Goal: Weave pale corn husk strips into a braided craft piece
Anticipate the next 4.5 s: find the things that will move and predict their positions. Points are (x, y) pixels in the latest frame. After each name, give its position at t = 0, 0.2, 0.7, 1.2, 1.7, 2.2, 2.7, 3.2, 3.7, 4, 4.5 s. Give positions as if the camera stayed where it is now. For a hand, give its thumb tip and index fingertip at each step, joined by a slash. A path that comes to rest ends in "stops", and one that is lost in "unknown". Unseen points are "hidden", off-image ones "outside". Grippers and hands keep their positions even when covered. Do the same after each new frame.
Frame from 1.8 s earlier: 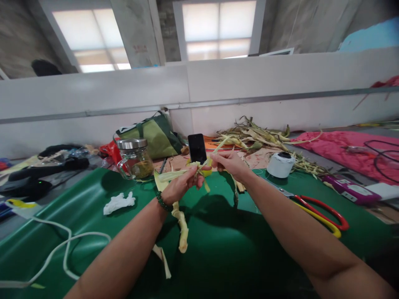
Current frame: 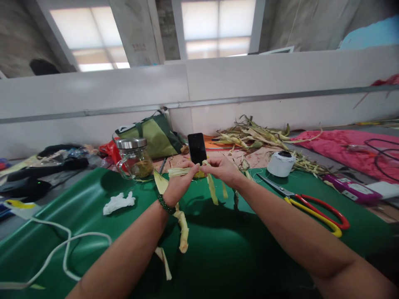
left hand: (199, 165)/(198, 174) (199, 163)/(196, 174) (204, 170)/(201, 175) (198, 164)/(199, 168) (188, 160)/(193, 171) (203, 179)/(201, 183) (208, 175)/(202, 179) (205, 174)/(199, 178) (201, 172)/(198, 177) (204, 175)/(199, 181) (206, 183)/(203, 187)
right hand: (199, 169)/(204, 173) (203, 163)/(208, 168) (210, 155)/(215, 159) (203, 164)/(208, 172) (201, 168)/(207, 173) (199, 170)/(207, 176) (199, 168)/(204, 175) (199, 183)/(203, 184) (205, 181)/(210, 183) (201, 179)/(204, 179) (198, 174)/(203, 182)

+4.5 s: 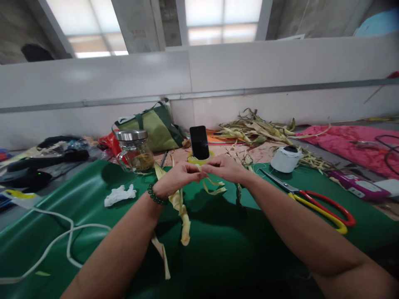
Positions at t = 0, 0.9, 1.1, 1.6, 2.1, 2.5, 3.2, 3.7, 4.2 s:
pale corn husk braid: (201, 169) (205, 169) (204, 168) (199, 168) (196, 160) stops
left hand: (209, 176)/(206, 181) (212, 171)/(207, 186) (211, 176)/(207, 184) (207, 171)/(200, 175) (204, 160)/(200, 157) (207, 162)/(203, 161) (197, 150)/(199, 159) (203, 160)/(199, 163) (204, 161)/(200, 161)
right hand: (200, 168)/(205, 175) (204, 160)/(207, 164) (203, 163)/(209, 170) (207, 169)/(211, 172) (193, 173)/(200, 180) (196, 177)/(204, 184) (194, 177)/(200, 185) (196, 174)/(207, 183) (193, 172)/(199, 180)

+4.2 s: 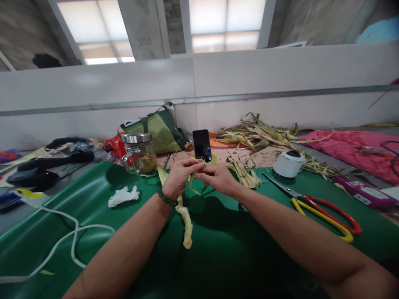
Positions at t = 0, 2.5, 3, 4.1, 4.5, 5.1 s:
pale corn husk braid: (199, 164) (211, 179) (203, 186) (202, 173) (211, 167) (209, 168)
loose narrow corn husk strip: hidden hidden (191, 167) (140, 198) stops
left hand: (207, 165)/(204, 164) (213, 178)/(212, 183) (213, 165)/(212, 171) (213, 183)/(207, 174) (211, 166)/(212, 171) (213, 168)/(209, 171)

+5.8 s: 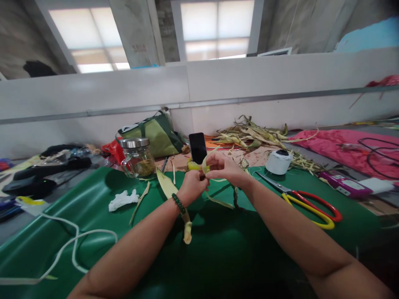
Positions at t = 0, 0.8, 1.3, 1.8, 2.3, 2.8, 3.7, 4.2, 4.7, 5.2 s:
pale corn husk braid: (205, 170) (199, 167) (198, 165) (196, 166) (199, 169) (205, 168) (196, 167) (200, 167) (202, 170) (204, 171)
left hand: (209, 181)/(209, 187) (206, 171)/(205, 171) (207, 169)/(207, 165) (206, 168)/(203, 168) (210, 173)/(207, 172) (209, 167)/(210, 171) (200, 164)/(197, 167) (206, 169)/(205, 175) (207, 169)/(204, 179) (211, 176)/(207, 186)
right hand: (206, 177)/(204, 165) (207, 166)/(207, 167) (204, 168)/(203, 169) (195, 182)/(192, 183) (202, 172)/(201, 171) (208, 166)/(212, 168) (206, 177)/(201, 174) (204, 169)/(205, 176) (208, 169)/(209, 172) (207, 163)/(207, 165)

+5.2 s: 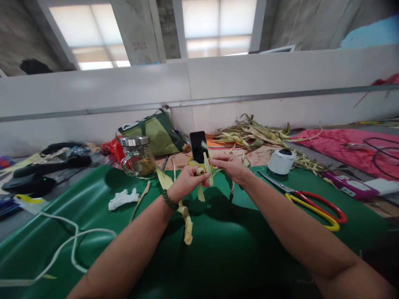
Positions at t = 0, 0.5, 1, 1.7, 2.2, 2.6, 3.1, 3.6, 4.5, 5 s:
pale corn husk braid: (205, 170) (203, 171) (202, 170) (201, 170) (200, 169) (199, 168) (201, 172) (201, 171) (218, 185) (213, 176)
left hand: (213, 175)/(208, 185) (212, 176)/(206, 183) (206, 176)/(206, 182) (202, 178)/(204, 182) (206, 174)/(207, 179) (201, 173)/(202, 177) (206, 177)/(204, 182) (204, 178)/(201, 184) (222, 193)/(216, 201) (221, 185)/(214, 195)
right hand: (208, 162)/(208, 164) (212, 162)/(212, 167) (210, 174)/(213, 181) (208, 175)/(212, 178) (207, 169)/(205, 171) (206, 170)/(203, 171) (206, 172)/(202, 170) (206, 170)/(204, 166) (220, 148)/(216, 151) (212, 160)/(214, 164)

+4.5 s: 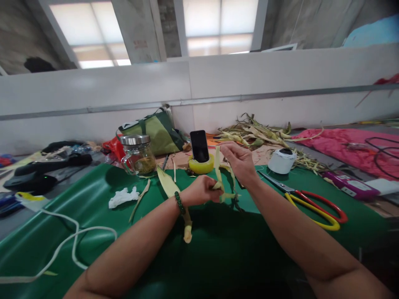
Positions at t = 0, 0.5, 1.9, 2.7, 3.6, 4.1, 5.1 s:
pale corn husk braid: (218, 184) (212, 175) (200, 161) (213, 172) (214, 176) (218, 183) (194, 167)
left hand: (222, 192)/(215, 200) (221, 184)/(214, 194) (207, 161)/(204, 164) (220, 180)/(219, 182) (221, 182)/(214, 190) (227, 192)/(229, 193) (200, 155)/(199, 157)
right hand: (220, 147)/(216, 150) (212, 159)/(214, 163) (217, 153)/(221, 160) (209, 160)/(211, 166) (208, 170)/(211, 170) (210, 166)/(210, 158) (199, 197)/(213, 200)

